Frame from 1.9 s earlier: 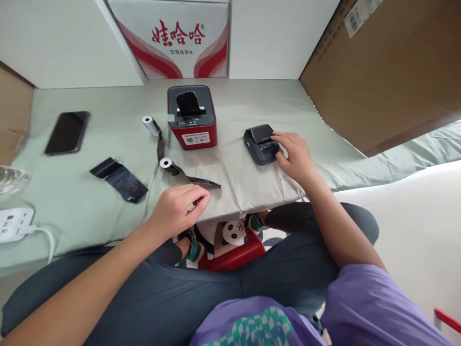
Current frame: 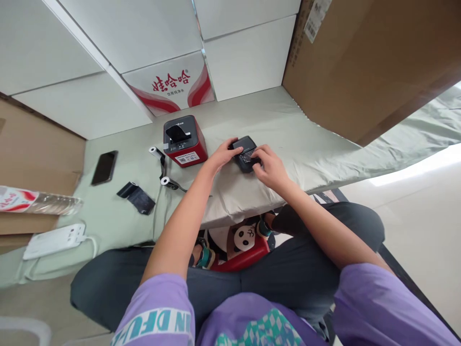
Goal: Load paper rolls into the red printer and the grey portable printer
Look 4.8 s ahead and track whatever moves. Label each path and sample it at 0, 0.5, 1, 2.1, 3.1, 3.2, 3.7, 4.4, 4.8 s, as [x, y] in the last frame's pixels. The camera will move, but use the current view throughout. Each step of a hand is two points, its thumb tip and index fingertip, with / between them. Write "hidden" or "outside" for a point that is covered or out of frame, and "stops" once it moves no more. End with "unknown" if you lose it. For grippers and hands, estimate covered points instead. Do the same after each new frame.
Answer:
grey portable printer: [245, 154] [246, 154] [245, 154] [238, 159] [233, 168] stops
left hand: [242, 148]/[239, 138] [243, 146]/[238, 150] [242, 146]/[236, 147] [219, 196]/[227, 190] [224, 187]/[224, 176] [224, 188]/[223, 176] [221, 187]/[224, 180] [221, 185]/[224, 182] [220, 173]/[222, 174]
right hand: [255, 162]/[250, 158] [251, 145]/[244, 134] [251, 146]/[247, 132] [232, 177]/[244, 141] [227, 187]/[243, 147] [227, 187]/[243, 147] unknown

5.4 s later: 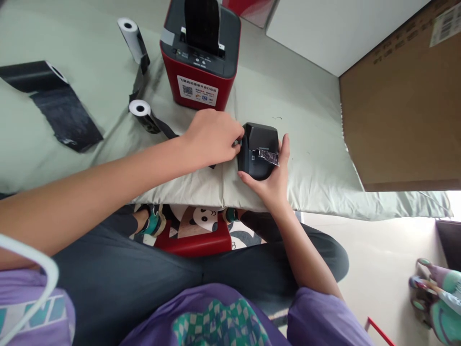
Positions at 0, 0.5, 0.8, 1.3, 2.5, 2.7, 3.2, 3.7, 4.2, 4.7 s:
left hand: [239, 142]/[233, 144] [238, 143]/[232, 146] [238, 142]/[233, 147] [236, 146]/[234, 149] [240, 148]/[239, 152] [240, 148]/[238, 153] [239, 149]/[238, 153] [241, 150]/[237, 155] stops
right hand: [237, 174]/[288, 131] [237, 174]/[288, 132] [238, 174]/[281, 132] [237, 174]/[278, 132] stops

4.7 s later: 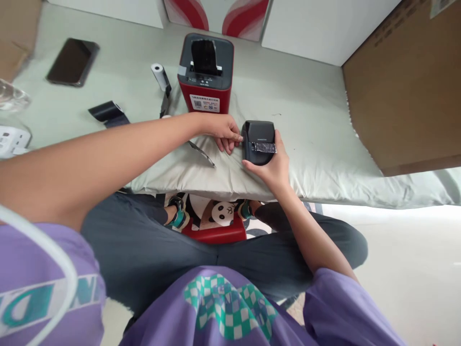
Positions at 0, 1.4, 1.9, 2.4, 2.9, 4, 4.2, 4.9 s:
thin black paper roll: hidden hidden hidden hidden [258, 132] [105, 65] [121, 84] [131, 97]
left hand: [243, 145]/[239, 150] [218, 246]/[211, 249] [209, 236]/[205, 239] [205, 236]/[202, 237] [205, 234]/[201, 235] [207, 237]/[205, 235] [207, 235]/[203, 234] [206, 243]/[203, 241]
right hand: [243, 163]/[273, 127] [282, 145]/[288, 118] [260, 113]/[266, 94] [265, 126]/[270, 104] [256, 134]/[262, 129] [108, 83]/[113, 65] [124, 90]/[123, 80] [162, 75]/[161, 69]

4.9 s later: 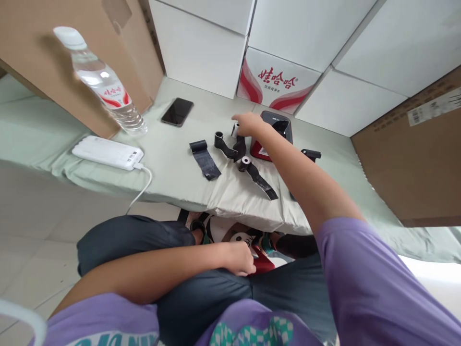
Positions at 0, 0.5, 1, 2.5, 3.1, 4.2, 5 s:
grey portable printer: [310, 158] [310, 158] [310, 158] [310, 158] [310, 158] [310, 158] [304, 185]
white paper roll with long black tail: [237, 130] [316, 149] [336, 172] [405, 172] [315, 174] [308, 176] hidden
left hand: [246, 273]/[242, 271] [247, 272]/[242, 268] [247, 259]/[247, 260] [240, 257]/[238, 258] stops
right hand: [234, 128]/[238, 125] [311, 152]/[319, 147] [339, 168]/[322, 168] [381, 167]/[354, 159] [317, 175]/[308, 169] [314, 175]/[307, 169] [319, 181]/[307, 177]

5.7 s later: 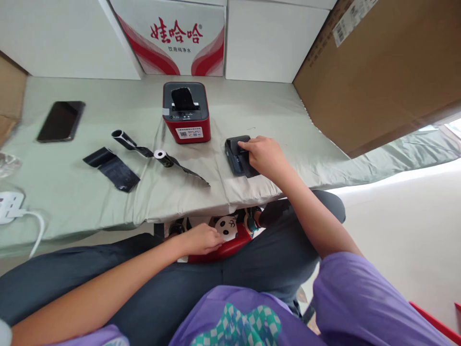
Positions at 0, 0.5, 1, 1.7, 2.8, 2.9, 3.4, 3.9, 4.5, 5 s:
left hand: [219, 244]/[215, 246] [228, 214]/[229, 212] [226, 207]/[227, 208] [224, 170]/[226, 161] [231, 177]/[227, 182] [231, 179]/[226, 185] [238, 180]/[228, 184] [232, 179]/[226, 186] [231, 175]/[230, 182] [244, 176]/[241, 167]
right hand: [249, 152]/[236, 150] [263, 150]/[248, 136] [249, 158]/[241, 135] [243, 164]/[248, 140] [238, 165]/[251, 137] [238, 165]/[250, 137] [240, 165]/[252, 136] [240, 167]/[252, 138] stops

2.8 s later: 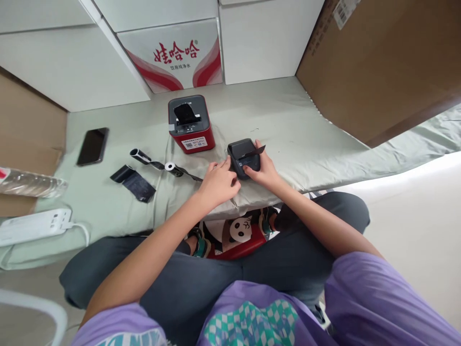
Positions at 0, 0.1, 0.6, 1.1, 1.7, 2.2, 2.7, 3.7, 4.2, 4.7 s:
grey portable printer: [243, 158] [243, 157] [244, 156] [244, 157] [246, 158] [246, 158] [245, 144] [243, 127] stops
white paper roll with short black tail: hidden hidden hidden hidden hidden hidden hidden [189, 114] [190, 117] [138, 97]
left hand: [236, 181]/[234, 186] [236, 183]/[233, 189] [243, 184]/[234, 188] [237, 183]/[232, 190] [236, 180]/[235, 186] [249, 179]/[246, 170] [188, 160]/[193, 163] [176, 140]/[179, 133] [184, 121]/[190, 121] [137, 109]/[135, 91]
right hand: [243, 169]/[253, 139] [243, 168]/[253, 139] [245, 169]/[254, 138] [244, 170]/[255, 140] [243, 171]/[254, 141] [245, 169]/[252, 142] [236, 158]/[259, 129] [197, 114]/[205, 100] [199, 118]/[205, 102] [199, 118]/[203, 104]

